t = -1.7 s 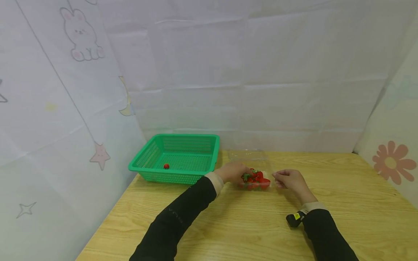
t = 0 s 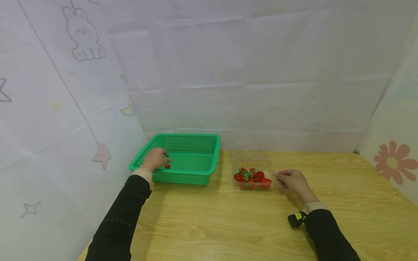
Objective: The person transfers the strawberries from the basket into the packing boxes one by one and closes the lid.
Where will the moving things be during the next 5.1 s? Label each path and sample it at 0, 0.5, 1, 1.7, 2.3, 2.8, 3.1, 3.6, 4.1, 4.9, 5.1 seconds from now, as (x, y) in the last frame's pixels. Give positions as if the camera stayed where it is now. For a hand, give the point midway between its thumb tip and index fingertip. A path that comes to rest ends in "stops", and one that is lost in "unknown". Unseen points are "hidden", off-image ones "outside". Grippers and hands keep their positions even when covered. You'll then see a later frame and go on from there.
red strawberry: hidden hidden hidden hidden hidden hidden hidden (195, 155) (228, 156) (258, 173) (258, 173)
left hand: (174, 159) (163, 166) (162, 158) (161, 157) (162, 162) unknown

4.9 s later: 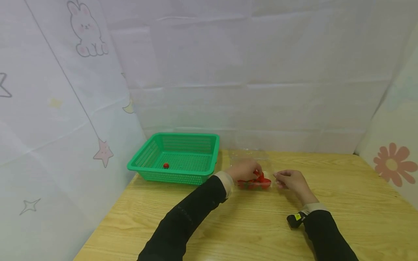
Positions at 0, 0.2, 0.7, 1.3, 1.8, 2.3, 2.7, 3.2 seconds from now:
left hand: (265, 178) (265, 179) (265, 181) (267, 183) (267, 181) (249, 166) (212, 154) (181, 155)

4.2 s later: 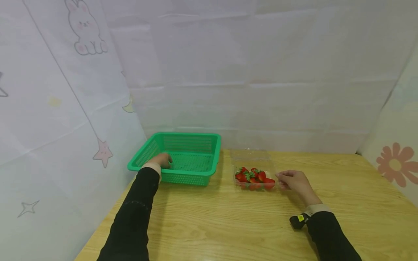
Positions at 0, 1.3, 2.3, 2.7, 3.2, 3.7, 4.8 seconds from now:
red strawberry: hidden (174, 158) (240, 163) (254, 171) (259, 176) stops

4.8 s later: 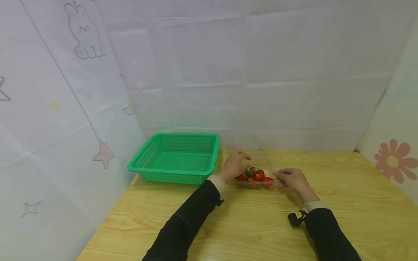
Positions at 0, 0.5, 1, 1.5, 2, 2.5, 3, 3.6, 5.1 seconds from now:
left hand: (257, 164) (243, 154) (238, 155) (236, 156) (235, 157) (234, 156) (236, 150) (233, 153) (237, 173)

